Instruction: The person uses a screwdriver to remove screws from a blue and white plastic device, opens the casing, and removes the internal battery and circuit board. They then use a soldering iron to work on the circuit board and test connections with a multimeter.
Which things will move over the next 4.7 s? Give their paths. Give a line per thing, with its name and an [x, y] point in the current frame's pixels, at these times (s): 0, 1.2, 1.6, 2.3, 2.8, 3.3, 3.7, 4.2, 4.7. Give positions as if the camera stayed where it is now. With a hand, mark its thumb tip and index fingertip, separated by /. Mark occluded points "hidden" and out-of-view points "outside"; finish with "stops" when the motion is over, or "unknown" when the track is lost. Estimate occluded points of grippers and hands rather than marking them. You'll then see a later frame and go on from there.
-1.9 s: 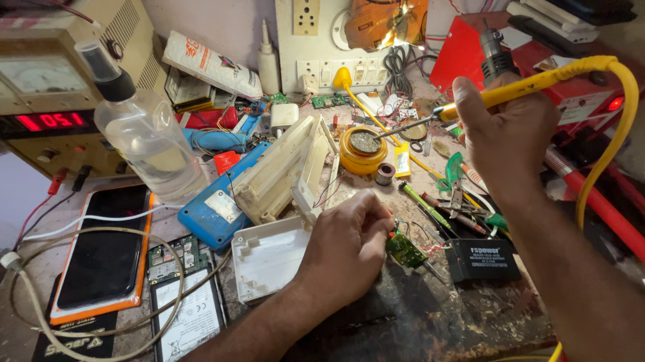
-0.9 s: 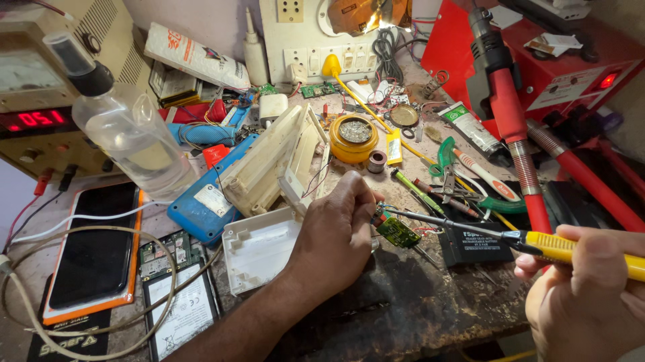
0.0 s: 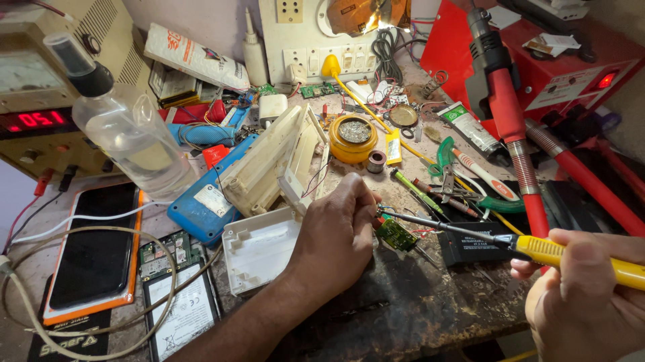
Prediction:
yellow soldering iron: [549, 251] [525, 273] [525, 267] [525, 265] [525, 261] [523, 258] [521, 261] [518, 263] [554, 253]
small green circuit board: [396, 236] [394, 236] [395, 236] [394, 236] [395, 234] [395, 235] [392, 234] [394, 234] [389, 218]
left hand: [369, 208]/[364, 205] [366, 210]/[365, 205] [365, 210]/[365, 205] [361, 213]/[364, 208] [359, 217]/[364, 207] [360, 223]/[363, 210] [360, 218]/[365, 207] [359, 218]/[363, 209] [367, 201]/[363, 203]
right hand: [588, 249]/[560, 256] [529, 262]/[526, 258] [533, 251]/[531, 248] [534, 247]/[534, 246] [536, 246]/[537, 242] [533, 242]/[538, 242] [522, 246]/[531, 244] [509, 256]/[522, 247] [571, 237]/[566, 233]

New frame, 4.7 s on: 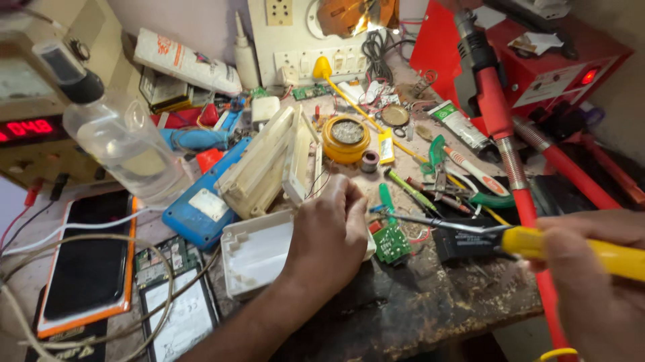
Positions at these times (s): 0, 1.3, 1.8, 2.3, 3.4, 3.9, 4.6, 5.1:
yellow soldering iron: [544, 244] [428, 158] [458, 151] [467, 152] [453, 158] [446, 161] [363, 172] [365, 194]
cream plastic casing with handle: [270, 163] [292, 133] [267, 157] [279, 153] [270, 163] [274, 147] [290, 126] [289, 141]
left hand: [362, 200]/[358, 202] [330, 178]/[319, 156] [342, 194]/[341, 189] [309, 160]/[309, 156] [224, 161]/[217, 157] [276, 167]/[243, 152] [238, 112]/[304, 123] [266, 123]/[304, 142]
right hand: [559, 228]/[555, 224] [396, 197]/[411, 156] [405, 179]/[441, 139] [415, 172]/[451, 132] [417, 171]/[434, 145] [409, 175]/[429, 148] [318, 229]/[340, 182] [322, 217]/[337, 196]

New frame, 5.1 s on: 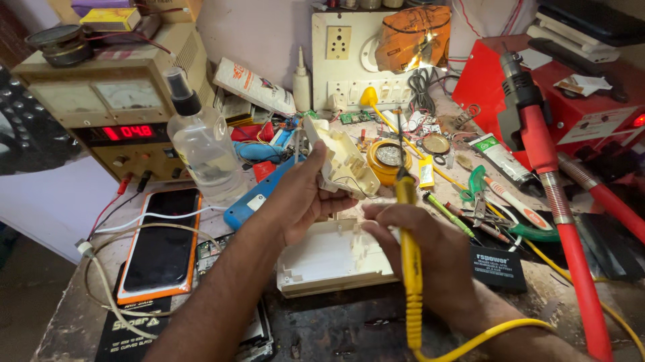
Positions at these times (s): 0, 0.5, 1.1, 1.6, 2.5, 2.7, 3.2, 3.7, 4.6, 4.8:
yellow soldering iron: [407, 213] [428, 182] [471, 186] [512, 216] [431, 186] [462, 171] [470, 181] [468, 188] [543, 179] [541, 126]
small green circuit board: [424, 237] [424, 237] [424, 237] [424, 237] [424, 237] [420, 232] [411, 230] [420, 233] [422, 237] [424, 237]
cream plastic casing with handle: [338, 161] [338, 170] [327, 163] [331, 167] [323, 159] [323, 159] [344, 169] stops
left hand: [319, 144]/[350, 163] [326, 146]/[305, 151] [395, 214]/[399, 209] [389, 202]/[392, 197] [365, 186]/[367, 178] [379, 192]/[380, 189] [411, 213]/[408, 211] [415, 218]/[403, 216] [409, 227]/[401, 221] [410, 226]/[402, 222]
right hand: [365, 231]/[382, 213] [388, 201]/[409, 184] [422, 212]/[447, 177] [461, 225]/[486, 205] [429, 231]/[416, 195] [435, 212]/[442, 173] [429, 205]/[448, 171] [424, 212]/[448, 174] [500, 172]/[508, 136] [530, 127]/[529, 114]

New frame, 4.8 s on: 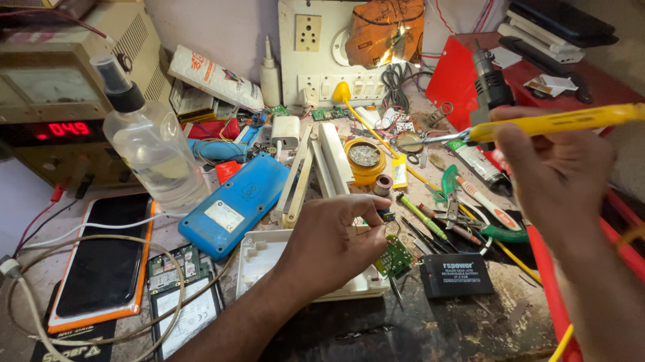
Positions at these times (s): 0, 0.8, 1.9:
yellow soldering iron: [514, 128] [592, 141] [490, 128]
left hand: [382, 232]/[374, 227] [356, 245]/[359, 219] [352, 242]/[347, 236]
right hand: [503, 128]/[502, 115] [571, 126]/[570, 130] [464, 126]/[471, 125]

